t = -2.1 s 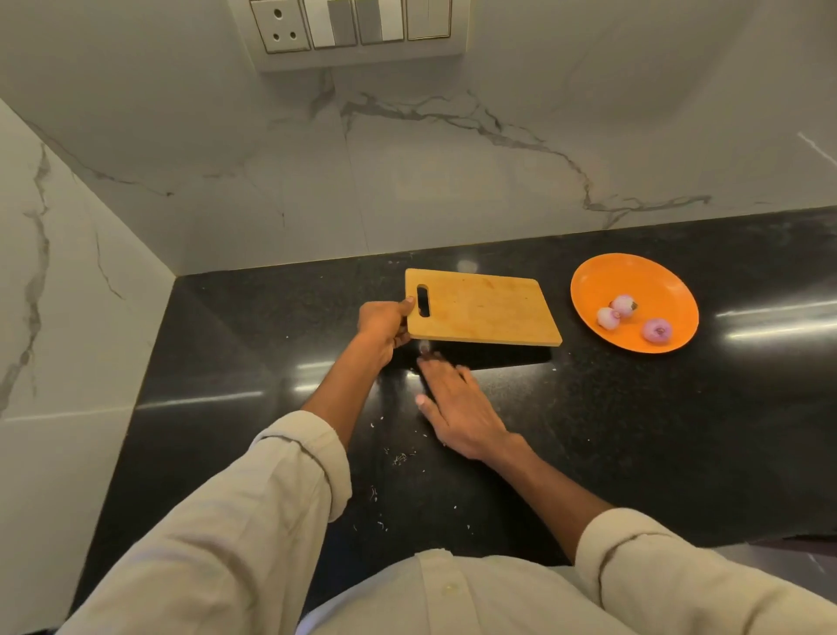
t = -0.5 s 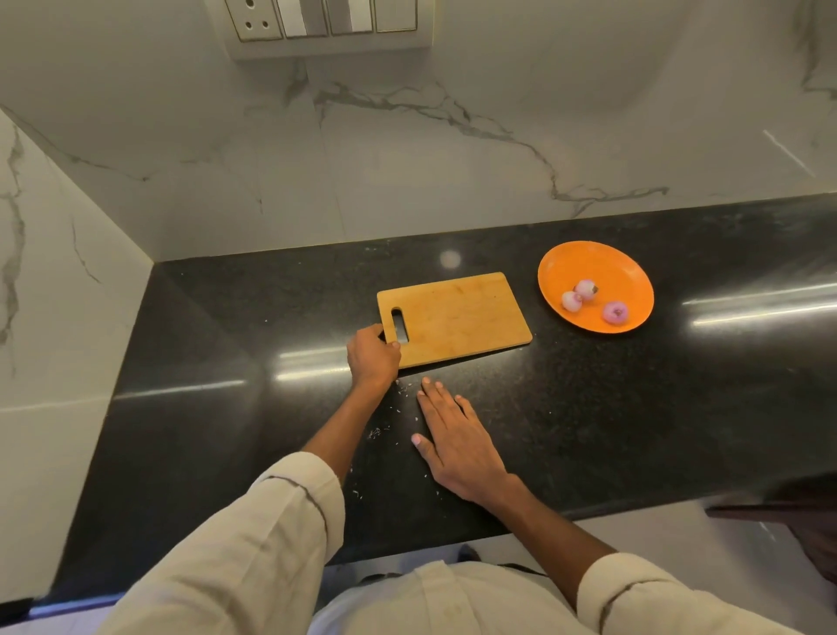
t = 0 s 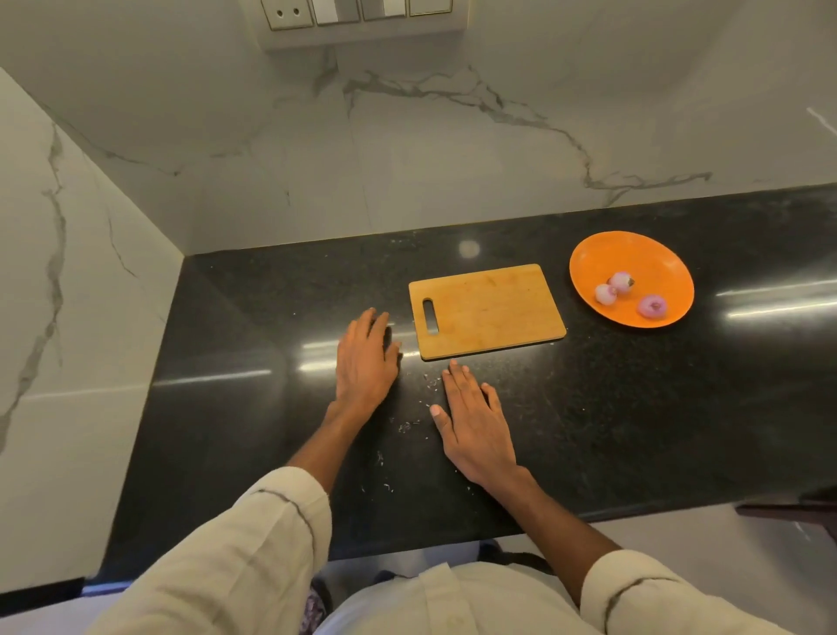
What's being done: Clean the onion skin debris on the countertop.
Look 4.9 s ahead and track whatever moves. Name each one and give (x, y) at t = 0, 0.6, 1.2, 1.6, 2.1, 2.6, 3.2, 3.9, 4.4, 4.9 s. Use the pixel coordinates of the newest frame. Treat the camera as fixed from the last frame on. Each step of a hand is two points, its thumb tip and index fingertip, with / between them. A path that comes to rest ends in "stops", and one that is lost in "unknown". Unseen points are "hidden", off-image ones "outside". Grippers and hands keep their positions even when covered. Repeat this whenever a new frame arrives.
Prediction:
onion skin debris: (411, 419) (382, 429) (395, 438) (394, 448) (388, 458) (392, 449) (385, 443) (385, 470) (379, 480) (380, 476)
left hand: (393, 349)/(383, 327) (383, 425)/(379, 380) (380, 460)/(373, 415) (377, 484)/(368, 435) (354, 482)/(356, 441) (366, 463)/(363, 409) (372, 427)/(370, 388) (346, 498)/(332, 474) (367, 488)/(360, 451) (366, 479)/(366, 459)
right hand: (435, 403)/(448, 367) (395, 433)/(387, 394) (440, 448)/(439, 409) (435, 470)/(436, 426) (403, 484)/(424, 440) (411, 437)/(405, 392) (390, 419)/(385, 381) (414, 494)/(402, 443) (406, 488)/(381, 450) (405, 477)/(394, 462)

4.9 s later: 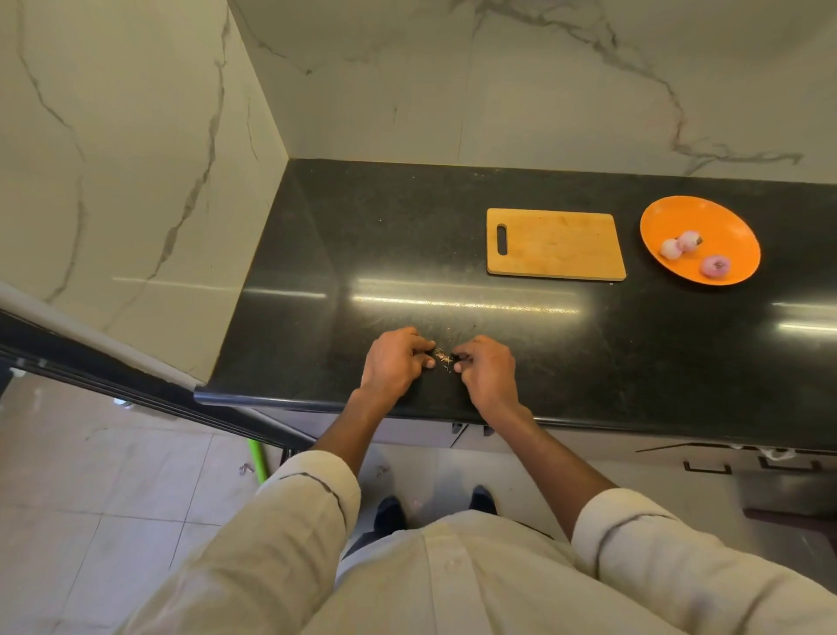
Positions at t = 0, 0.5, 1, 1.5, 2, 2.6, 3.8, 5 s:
onion skin debris: (443, 357) (425, 354) (438, 361) (449, 329) (444, 376) hidden hidden hidden
left hand: (429, 360)/(430, 345) (412, 368)/(415, 341) (410, 365)/(415, 346) (446, 387)/(422, 338) (432, 376)/(435, 370) (379, 402)/(369, 374) (189, 571)/(197, 559) (469, 328)/(450, 301)
right hand: (463, 365)/(454, 352) (450, 367)/(432, 351) (443, 370)/(438, 365) (455, 328)/(446, 322) (456, 380)/(447, 376) (421, 402)/(416, 389) (235, 516)/(223, 517) (550, 333)/(545, 313)

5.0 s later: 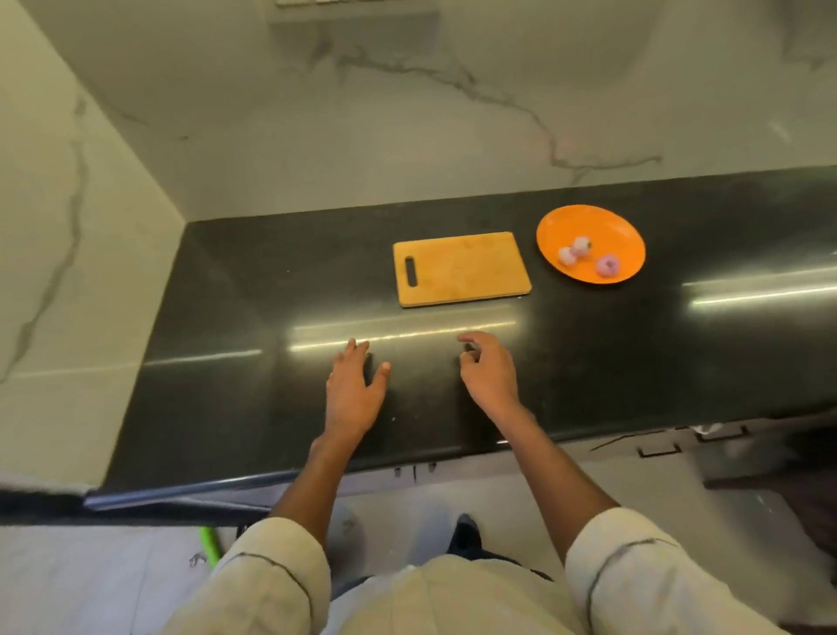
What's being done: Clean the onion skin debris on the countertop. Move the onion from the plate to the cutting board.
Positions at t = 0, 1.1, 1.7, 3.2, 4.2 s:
wooden cutting board: (462, 268) (445, 298) stops
purple peeled onion: (607, 266) (607, 266) (607, 266) (581, 263) (433, 288)
left hand: (386, 366)/(366, 341) (431, 357)/(400, 313) (481, 310)/(473, 292) (556, 286)/(544, 258) (393, 319)/(373, 292)
right hand: (467, 356)/(459, 337) (460, 336)/(464, 306) (513, 303)/(511, 294) (571, 266)/(586, 249) (427, 303)/(433, 270)

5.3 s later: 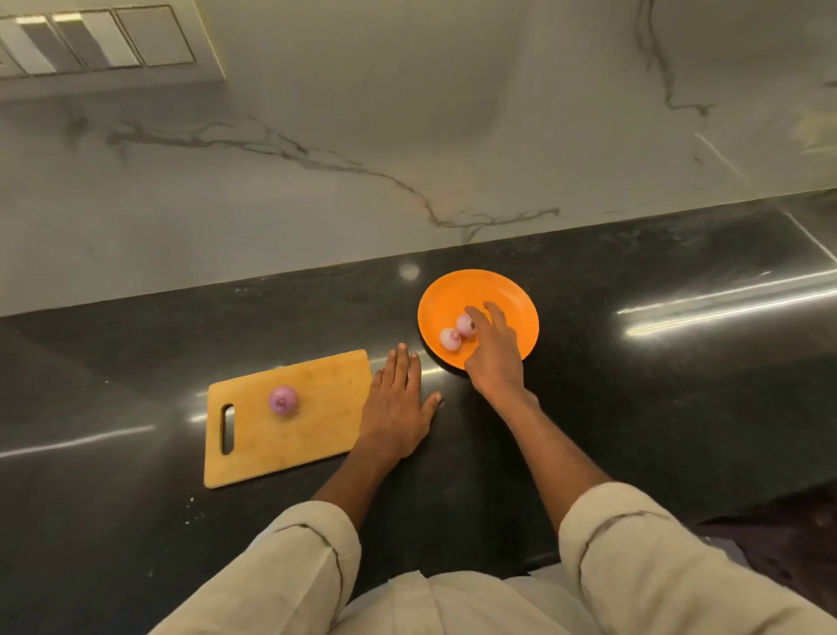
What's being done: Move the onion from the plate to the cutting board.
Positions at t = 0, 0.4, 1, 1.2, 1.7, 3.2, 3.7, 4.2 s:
pale onion with brown root: (466, 323) (478, 320) (326, 398) (317, 401) stops
small pale pink onion: (450, 339) (450, 339) (450, 339) (450, 339) (450, 339) (445, 342) (350, 406) (342, 414)
left hand: (437, 390)/(410, 351) (436, 389)/(413, 352) (259, 466)/(244, 437) (247, 463)/(219, 432) (236, 473)/(210, 439) (420, 385)/(399, 352) (228, 463)/(217, 435) (203, 473)/(181, 452)
right hand: (477, 354)/(467, 312) (476, 325)/(480, 304) (319, 408)/(322, 381) (313, 410)/(316, 384) (323, 429)/(333, 383) (435, 352)/(445, 329) (353, 416)/(350, 389) (337, 430)/(347, 395)

